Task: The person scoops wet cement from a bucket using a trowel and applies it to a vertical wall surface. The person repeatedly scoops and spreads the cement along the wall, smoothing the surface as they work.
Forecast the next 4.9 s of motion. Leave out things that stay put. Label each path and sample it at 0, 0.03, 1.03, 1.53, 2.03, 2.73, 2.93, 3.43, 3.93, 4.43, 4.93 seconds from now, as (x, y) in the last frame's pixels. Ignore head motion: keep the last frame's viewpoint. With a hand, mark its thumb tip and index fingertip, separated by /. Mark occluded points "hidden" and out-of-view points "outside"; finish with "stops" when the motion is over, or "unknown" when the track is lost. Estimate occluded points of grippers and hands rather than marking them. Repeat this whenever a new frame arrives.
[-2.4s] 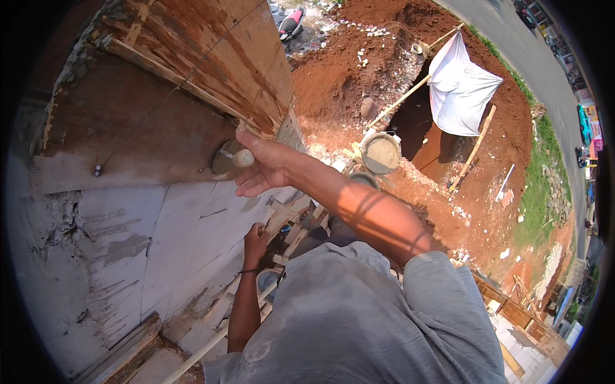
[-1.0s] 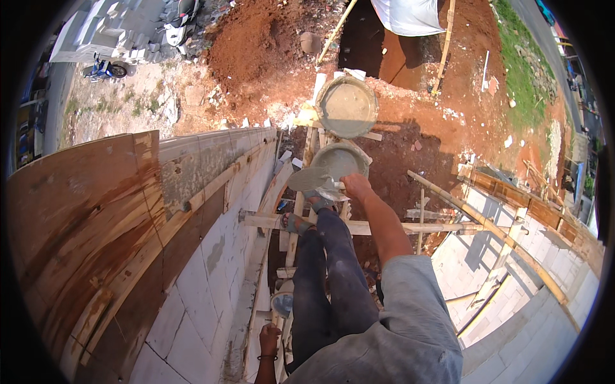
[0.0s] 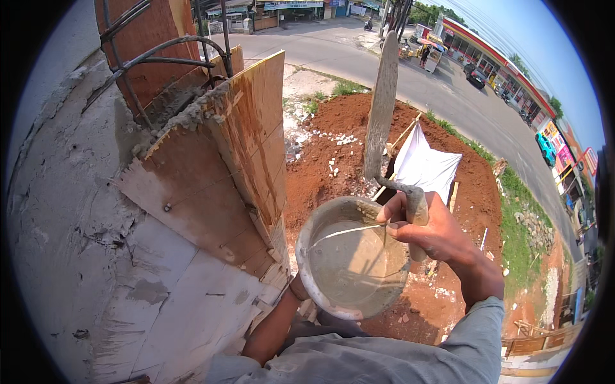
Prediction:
steel trowel with wooden handle: (381, 144) (386, 116) hidden (300, 42) (312, 70) (295, 47) (274, 47) (283, 45) (284, 44) (244, 45) (288, 64)
grey bucket with wire handle: (353, 257) (354, 251) (289, 125) (316, 128) (333, 137) (340, 139) (344, 138) (342, 139) hidden hidden hidden
left hand: (305, 259)/(328, 255) (306, 253)/(330, 248) (249, 216)/(293, 149) (255, 210)/(305, 144) (266, 212)/(320, 149) (280, 212)/(330, 152) (283, 212)/(334, 153) (285, 209)/(334, 150) unknown
right hand: (383, 240)/(379, 228) (392, 225)/(387, 209) outside outside (310, 17)/(273, 8) outside/(280, 7) outside/(260, 1) outside/(266, 5) outside outside (279, 15)/(277, 17)

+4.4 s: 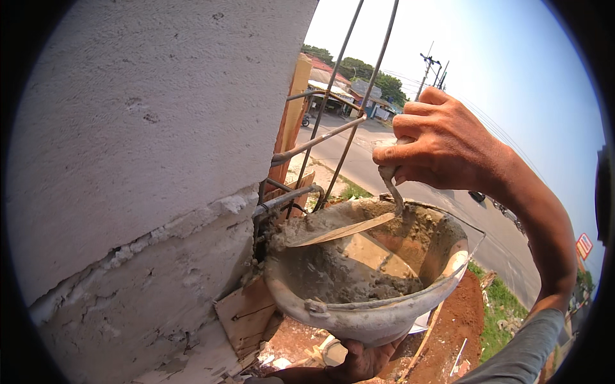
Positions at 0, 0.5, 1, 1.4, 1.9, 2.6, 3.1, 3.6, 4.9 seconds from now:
steel trowel with wooden handle: (363, 225) (383, 246) (366, 214) (378, 251) (385, 241) (402, 234) (381, 241) (377, 244) (361, 215)
right hand: (396, 174)/(390, 163) (388, 198)/(385, 198) (396, 164)/(395, 158) (379, 203)/(376, 200) (407, 188)/(403, 175) (411, 193)/(404, 188) (402, 184)/(400, 185) (390, 196)/(388, 193) (397, 164)/(396, 158)

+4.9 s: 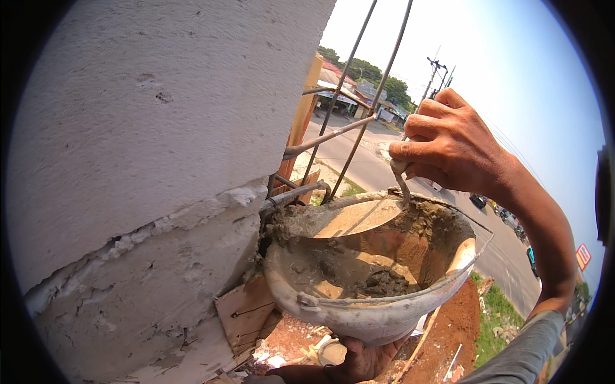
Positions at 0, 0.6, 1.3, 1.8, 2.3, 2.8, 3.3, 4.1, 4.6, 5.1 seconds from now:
steel trowel with wooden handle: (367, 215) (376, 247) (375, 252) (389, 233) (371, 255) (393, 228) (378, 262) (372, 239) (379, 253) (376, 241)
right hand: (406, 164)/(405, 158) (403, 197)/(404, 188) (389, 209)/(390, 199) (423, 182)/(420, 168) (395, 207)/(394, 196) (409, 192)/(403, 191) (404, 219)/(398, 203) (401, 191)/(397, 180) (395, 206)/(394, 195) (388, 192)/(388, 183)

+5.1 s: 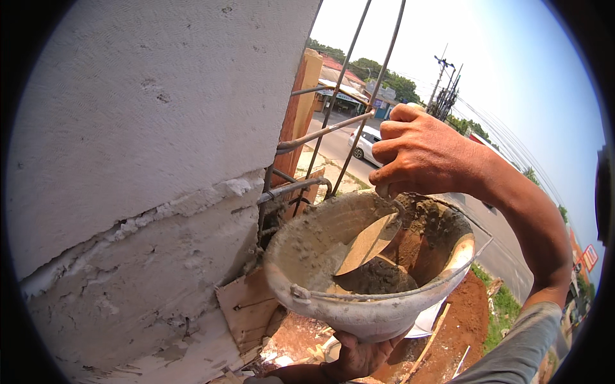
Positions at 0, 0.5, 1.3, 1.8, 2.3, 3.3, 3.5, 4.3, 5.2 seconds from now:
steel trowel with wooden handle: (375, 237) (369, 225) (368, 250) (417, 166) (494, 158) (403, 256) (373, 286) (328, 302) (312, 354)
grey bucket with wire handle: hidden hidden (368, 266) (364, 269) (361, 280) (356, 349) (338, 346) (313, 359) (299, 359)
right hand: (387, 189)/(387, 180) (392, 177)/(389, 168) (389, 198)/(388, 189) (468, 188)/(469, 173) (477, 292)/(459, 237) (385, 305)/(392, 310) (352, 322)/(357, 326) (319, 335)/(320, 331) (326, 359)/(327, 354)

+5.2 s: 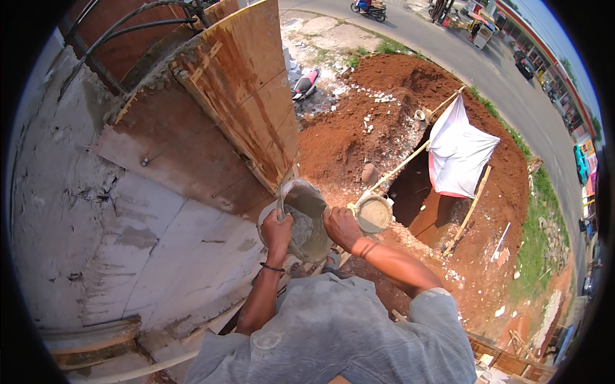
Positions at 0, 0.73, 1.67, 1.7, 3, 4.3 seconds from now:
steel trowel with wooden handle: (315, 213) (334, 193) (306, 217) (307, 217) (182, 22) (316, 197)
grey bucket with wire handle: (300, 221) (296, 216) (295, 202) (295, 202) (291, 213) (292, 202)
left hand: (287, 215)/(281, 214) (284, 211)/(277, 214) (265, 206)/(255, 211) (260, 206)/(251, 211) (258, 214)/(251, 211) (278, 202)/(269, 209)
right hand: (332, 219)/(334, 212) (353, 205)/(356, 195) (342, 225)/(340, 212) (343, 225)/(342, 211) outside (348, 193)/(353, 187)

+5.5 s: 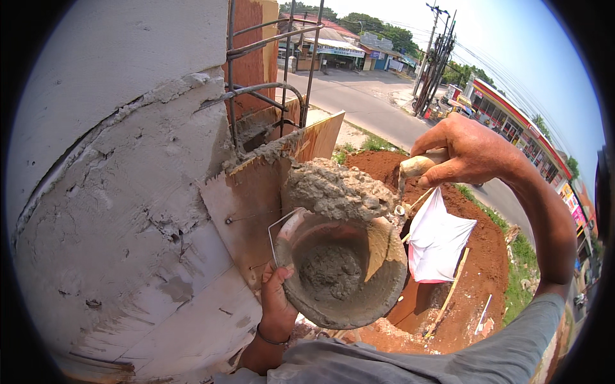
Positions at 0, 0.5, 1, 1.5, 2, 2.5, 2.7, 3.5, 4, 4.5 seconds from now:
steel trowel with wooden handle: (354, 192) (292, 126) (345, 219) (328, 275) (356, 262) (338, 276) (332, 270) (311, 125) (329, 125) (337, 252)
grey bucket with wire handle: (339, 266) (335, 274) (326, 271) (337, 259) (341, 262) (346, 255) (339, 248) (339, 264) (335, 265) (332, 258)
left hand: (289, 272)/(286, 253) (294, 280)/(292, 266) (286, 277)/(284, 265) (309, 263)/(301, 262) (325, 264)/(319, 268) (325, 260)/(318, 267) (310, 264)/(306, 263) (300, 272)/(295, 266) (291, 271)/(290, 256) (306, 276)/(304, 273)
right hand: (424, 184)/(416, 160) (317, 79)/(326, 70) (406, 226)/(412, 211) (362, 282)/(360, 267) (382, 258)/(380, 241) (365, 281)/(364, 273) (369, 281)/(364, 268) (378, 97)/(377, 88) (396, 99)/(404, 89) (367, 285)/(371, 277)

